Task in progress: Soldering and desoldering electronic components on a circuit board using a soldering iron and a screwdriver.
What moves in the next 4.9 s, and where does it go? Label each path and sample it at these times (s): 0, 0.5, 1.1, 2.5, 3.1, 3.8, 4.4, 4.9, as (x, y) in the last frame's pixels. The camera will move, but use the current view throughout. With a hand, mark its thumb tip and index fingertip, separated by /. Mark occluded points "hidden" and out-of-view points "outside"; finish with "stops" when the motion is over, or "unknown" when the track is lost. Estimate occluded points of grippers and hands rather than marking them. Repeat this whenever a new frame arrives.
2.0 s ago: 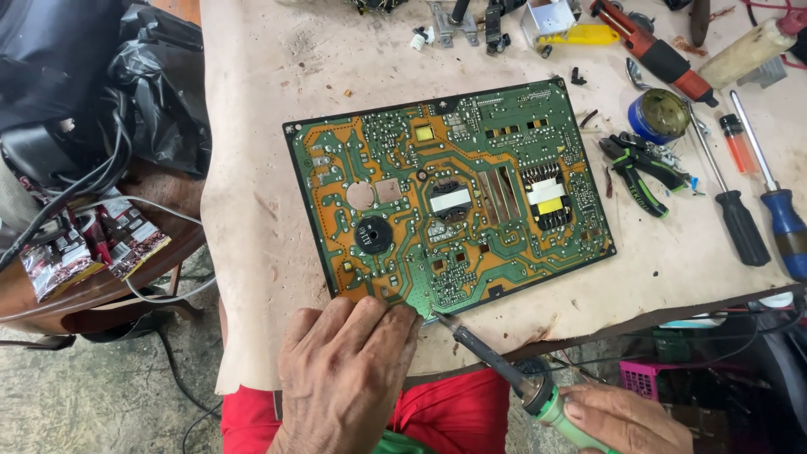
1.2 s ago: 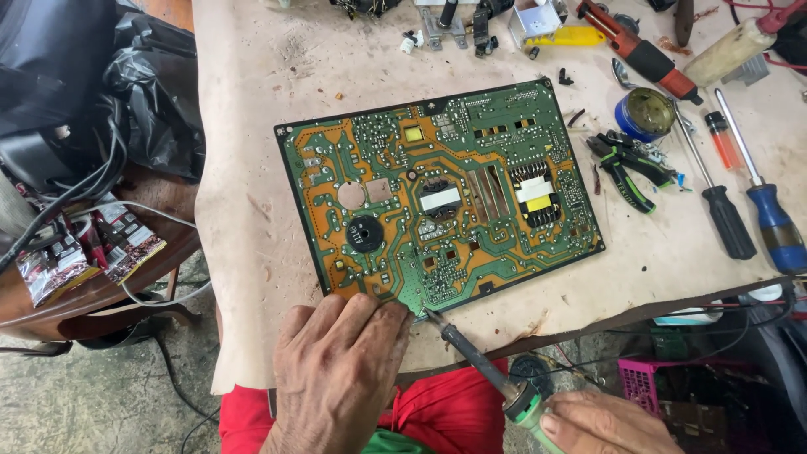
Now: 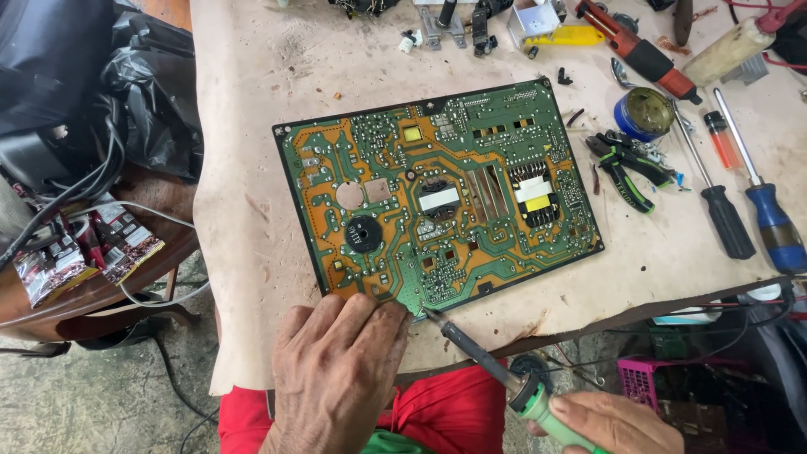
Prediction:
right hand: (557, 443)/(545, 415) (556, 446)/(545, 415) (582, 400)/(558, 399) (576, 430)/(558, 389) (579, 406)/(555, 401) (581, 404)/(553, 408) (570, 397)/(535, 430) (572, 411)/(534, 434)

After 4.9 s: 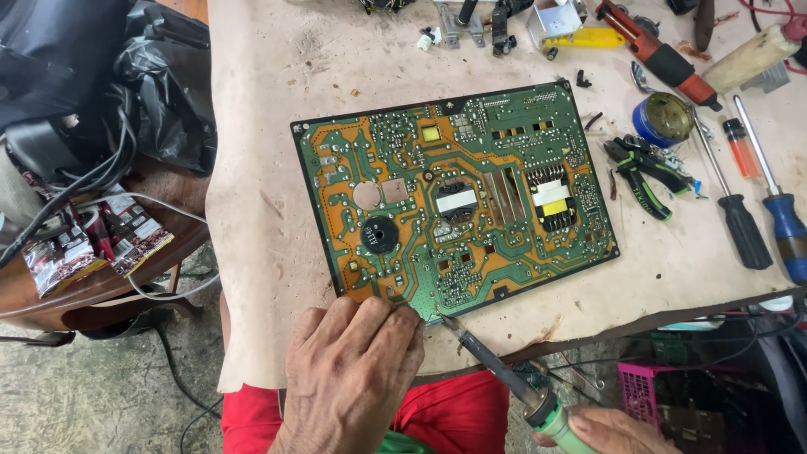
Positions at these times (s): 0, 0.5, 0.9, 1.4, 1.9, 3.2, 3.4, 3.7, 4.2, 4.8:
right hand: (575, 417)/(536, 438) (565, 414)/(525, 440) (562, 411)/(524, 433) (582, 430)/(545, 413) (582, 450)/(565, 404) outside/(548, 408) (584, 422)/(566, 390) outside/(556, 419) (606, 408)/(577, 370) (618, 397)/(582, 359)

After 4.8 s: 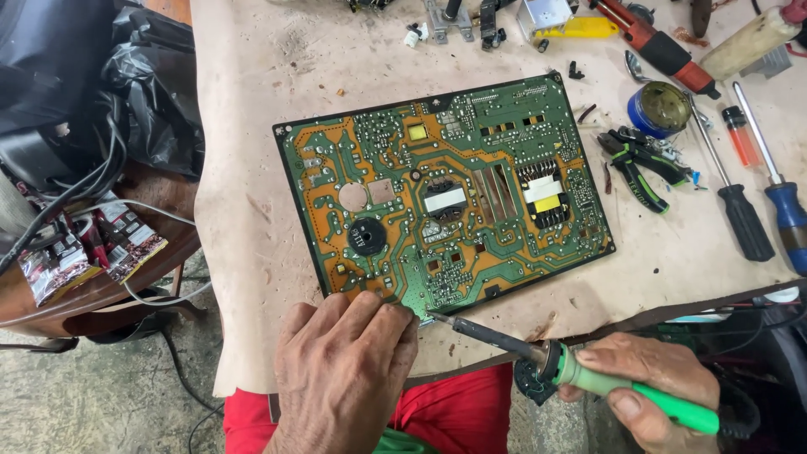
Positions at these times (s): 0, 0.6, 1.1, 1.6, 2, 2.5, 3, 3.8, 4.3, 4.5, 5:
right hand: (615, 396)/(578, 357) (551, 442)/(545, 415) (610, 399)/(582, 359) (544, 435)/(534, 419) (573, 410)/(545, 372) (540, 434)/(529, 418) (558, 430)/(540, 415) (553, 433)/(531, 417) (554, 433)/(535, 419) stops

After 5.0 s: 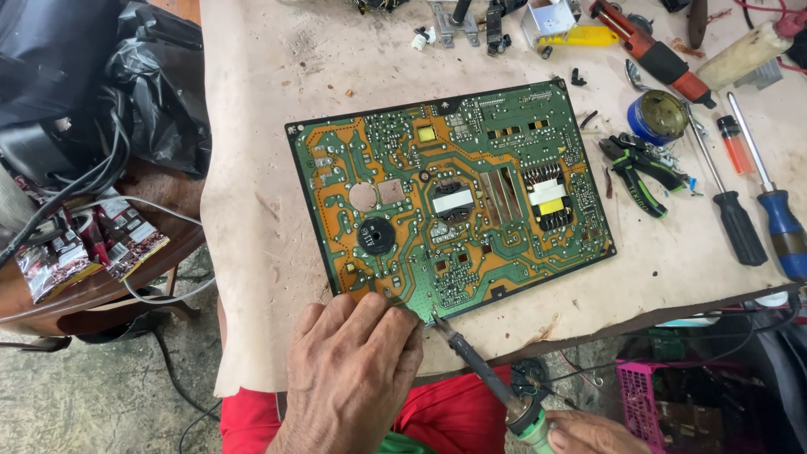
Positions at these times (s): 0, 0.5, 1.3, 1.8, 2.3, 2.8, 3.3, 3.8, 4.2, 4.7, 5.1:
left hand: (417, 321)/(403, 333) (417, 319)/(402, 333) (417, 318)/(400, 335) (399, 323)/(398, 330) (394, 334)/(400, 334) stops
right hand: (552, 432)/(537, 416) (552, 432)/(535, 418) (560, 448)/(545, 414) (564, 440)/(549, 412) (546, 428)/(527, 414) (549, 428)/(525, 418) (552, 431)/(535, 417) (546, 432)/(530, 415) (550, 414)/(510, 426) (562, 421)/(525, 430) (563, 417)/(527, 430)

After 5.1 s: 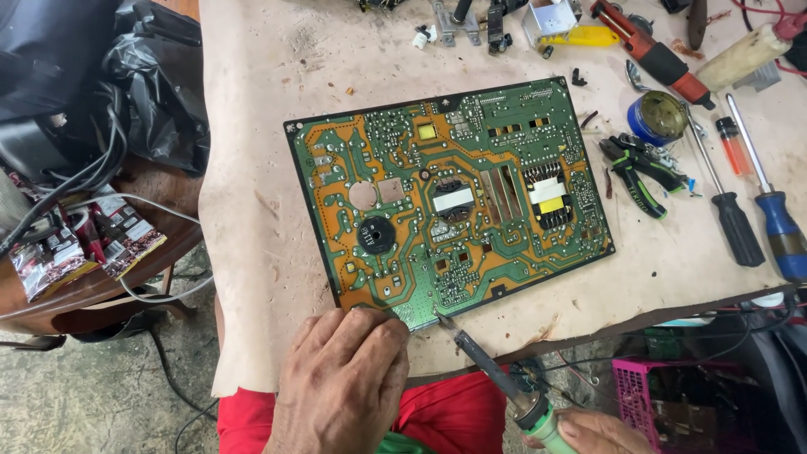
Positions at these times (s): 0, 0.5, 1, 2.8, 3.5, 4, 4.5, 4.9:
green and orange circuit board: (451, 202) (450, 203) (452, 204) (472, 217) (461, 212) (461, 216) (452, 218) (454, 219)
left hand: (396, 333)/(402, 340) (399, 331)/(402, 329) (399, 331)/(401, 337) (354, 185)/(308, 242) (318, 199)/(313, 190) (318, 173)/(324, 170) (316, 182)/(320, 174) (331, 182)/(324, 164)
right hand: (562, 418)/(526, 430) outside/(551, 424) outside/(555, 424) (551, 404)/(518, 422) (552, 434)/(519, 407) unknown

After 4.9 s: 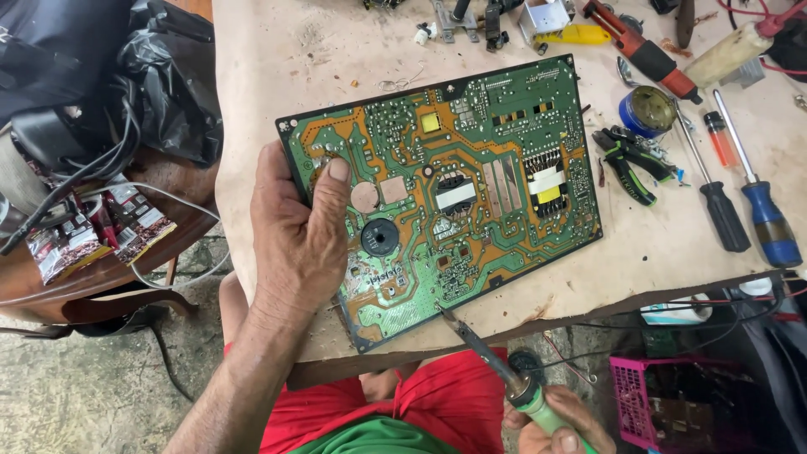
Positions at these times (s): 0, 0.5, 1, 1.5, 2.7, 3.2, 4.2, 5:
right hand: (570, 431)/(553, 398) (562, 419)/(549, 388) (566, 413)/(550, 386) (570, 402)/(557, 375) (547, 409)/(528, 397) (519, 435)/(500, 409) (518, 436)/(500, 415) (552, 426)/(528, 402)

